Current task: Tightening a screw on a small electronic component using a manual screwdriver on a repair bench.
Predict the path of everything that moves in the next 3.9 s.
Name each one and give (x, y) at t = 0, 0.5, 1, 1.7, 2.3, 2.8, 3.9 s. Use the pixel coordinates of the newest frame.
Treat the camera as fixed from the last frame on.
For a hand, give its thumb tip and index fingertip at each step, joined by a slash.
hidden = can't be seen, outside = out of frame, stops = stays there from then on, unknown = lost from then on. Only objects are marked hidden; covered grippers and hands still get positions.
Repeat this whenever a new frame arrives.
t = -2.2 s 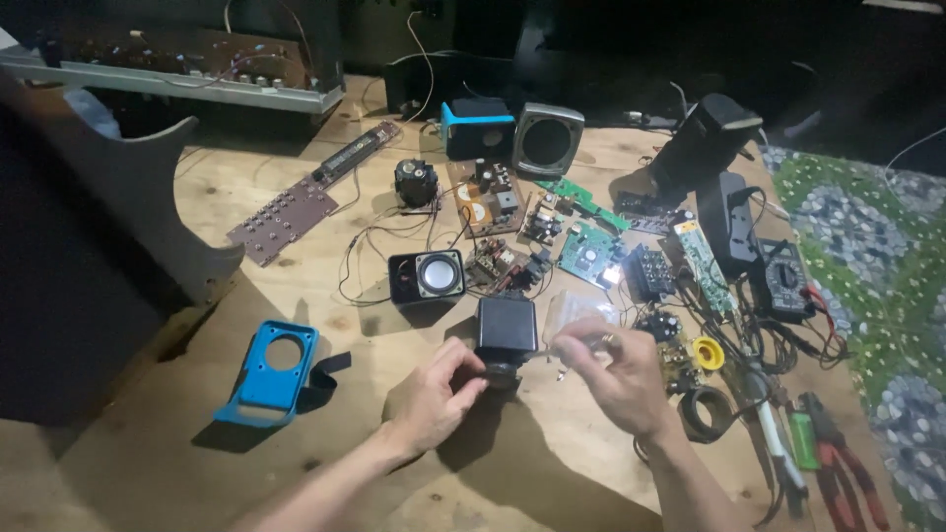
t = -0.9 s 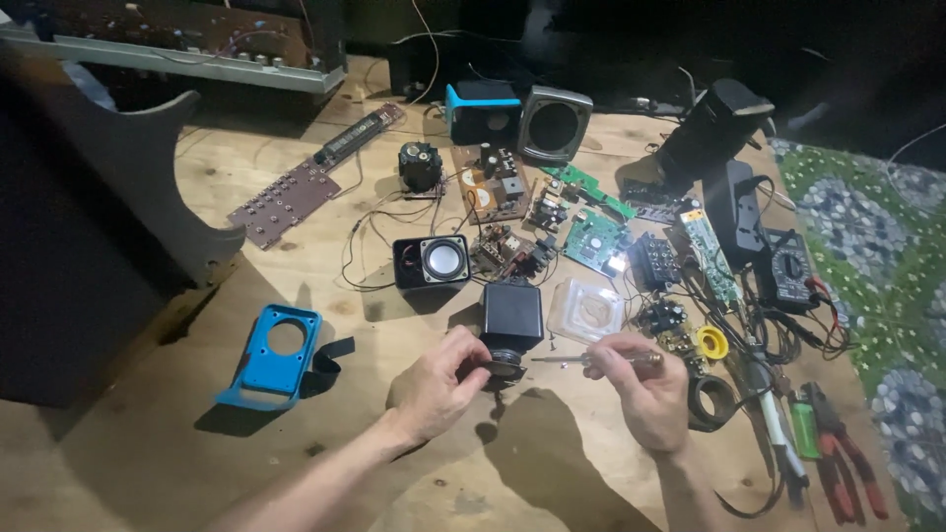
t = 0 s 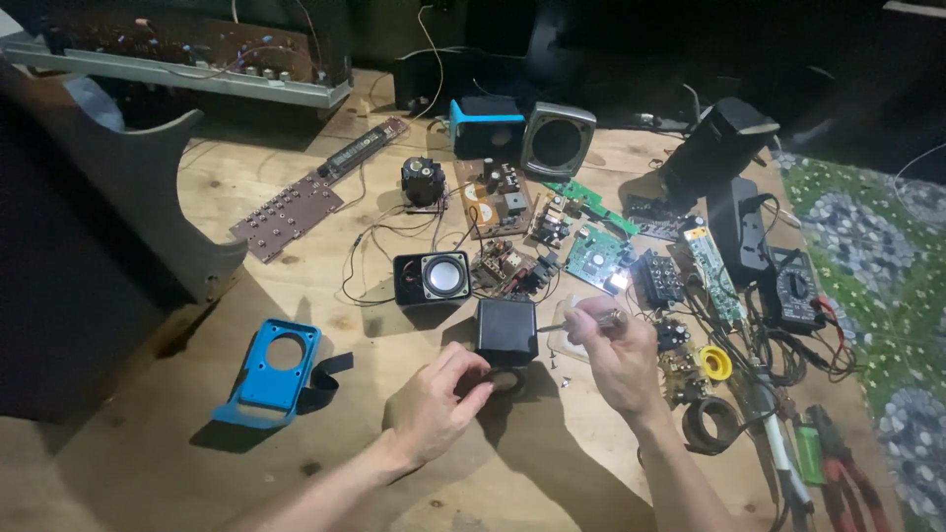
thin metal-shaft screwdriver: (588, 322) (625, 344) (579, 358) (588, 335) (577, 361) (562, 369) (563, 369)
right hand: (572, 313)/(567, 325) (619, 330)/(606, 338) (552, 359)/(550, 366) (575, 324)/(569, 334) (556, 357)/(553, 364) (536, 369)/(534, 374) (538, 366)/(538, 372)

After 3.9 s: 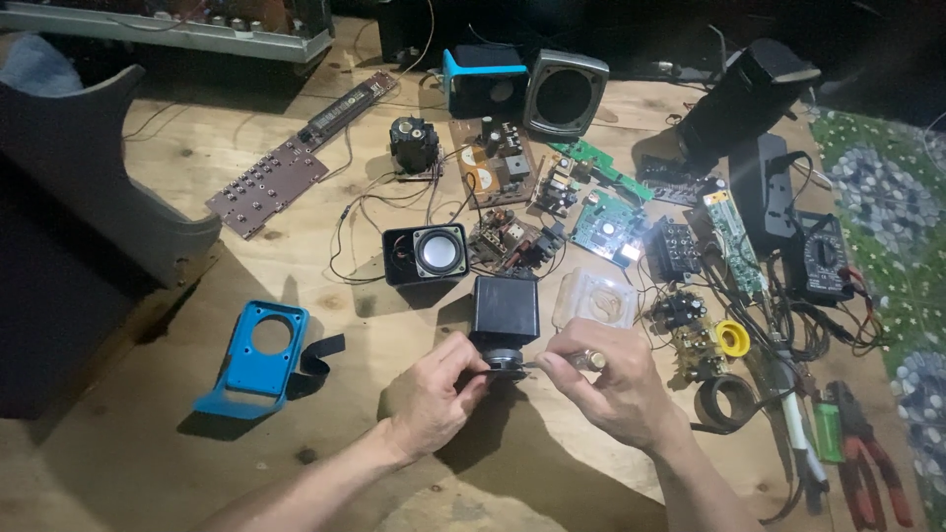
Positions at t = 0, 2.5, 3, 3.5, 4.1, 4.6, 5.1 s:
thin metal-shaft screwdriver: (569, 361) (589, 335) (586, 349) (575, 335) (573, 335) (572, 338) (563, 345)
right hand: (541, 358)/(541, 364) (561, 334)/(563, 340) (570, 341)/(561, 348) (549, 330)/(541, 335) (550, 329)/(545, 337) (548, 333)/(543, 338) (539, 344)/(537, 350)

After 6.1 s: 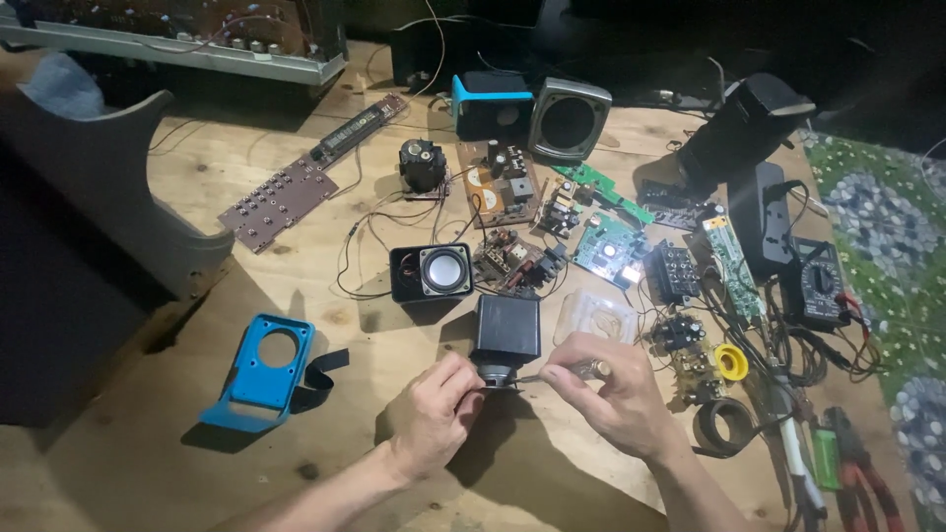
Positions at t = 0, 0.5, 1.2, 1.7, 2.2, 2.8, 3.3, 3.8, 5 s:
thin metal-shaft screwdriver: (569, 372) (612, 322) (604, 349) (571, 365) (568, 371) (617, 331) (596, 332) (630, 346) (577, 364)
left hand: (472, 386)/(473, 393) (477, 384)/(479, 386) (478, 385)/(474, 379) (475, 384)/(477, 381) (472, 385)/(478, 383) (471, 369)/(461, 354) (481, 375)/(464, 361) (473, 382)/(478, 378) (470, 383)/(472, 379)
right hand: (545, 370)/(545, 379) (602, 314)/(591, 313) (597, 338)/(586, 343) (558, 360)/(551, 364) (544, 366)/(547, 376) (619, 317)/(603, 328) (583, 325)/(574, 328) (621, 332)/(603, 344) (558, 355)/(553, 369)

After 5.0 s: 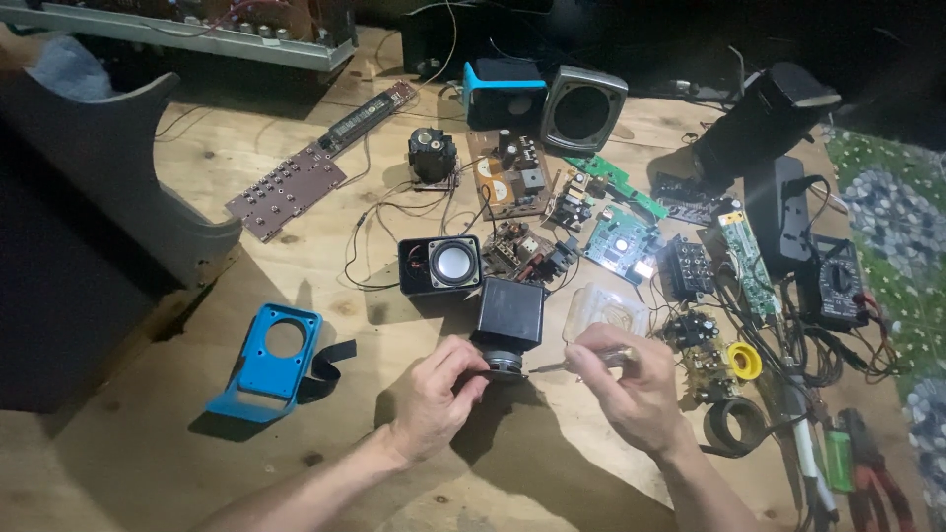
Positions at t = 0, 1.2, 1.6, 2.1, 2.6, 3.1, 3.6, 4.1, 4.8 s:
thin metal-shaft screwdriver: (590, 361) (589, 361) (575, 367) (565, 376) (588, 370) (575, 372) (581, 363) stops
right hand: (571, 350)/(565, 364) (577, 356)/(565, 361) (551, 362)/(553, 369) (543, 375)/(541, 377) (567, 365)/(559, 372) (553, 365)/(551, 377) (559, 355)/(558, 367) (555, 363)/(548, 371) (562, 359)/(558, 369)

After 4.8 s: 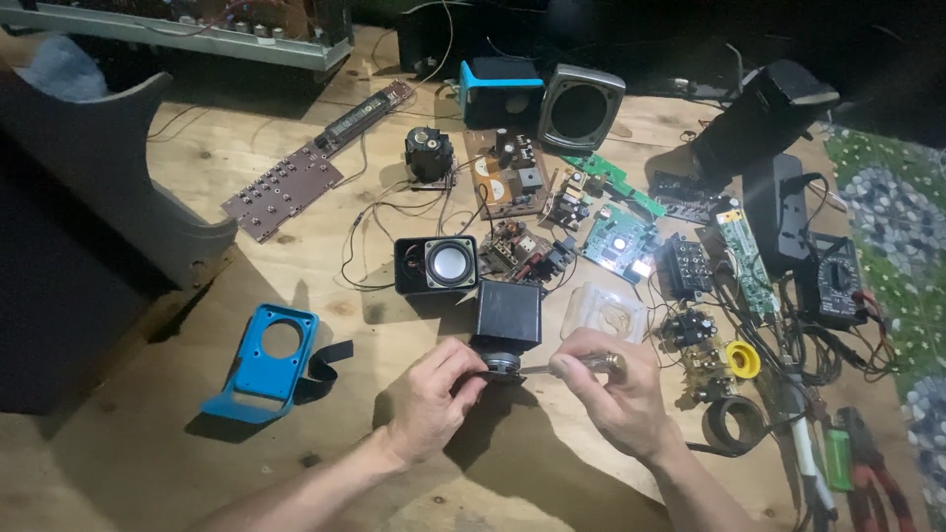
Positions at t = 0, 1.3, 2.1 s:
thin metal-shaft screwdriver: (576, 364) (569, 365) (597, 363)
left hand: (478, 378)/(481, 373) (477, 377)/(480, 372) (483, 370)/(486, 353)
right hand: (557, 358)/(554, 369) (547, 362)/(545, 369) (584, 354)/(578, 363)

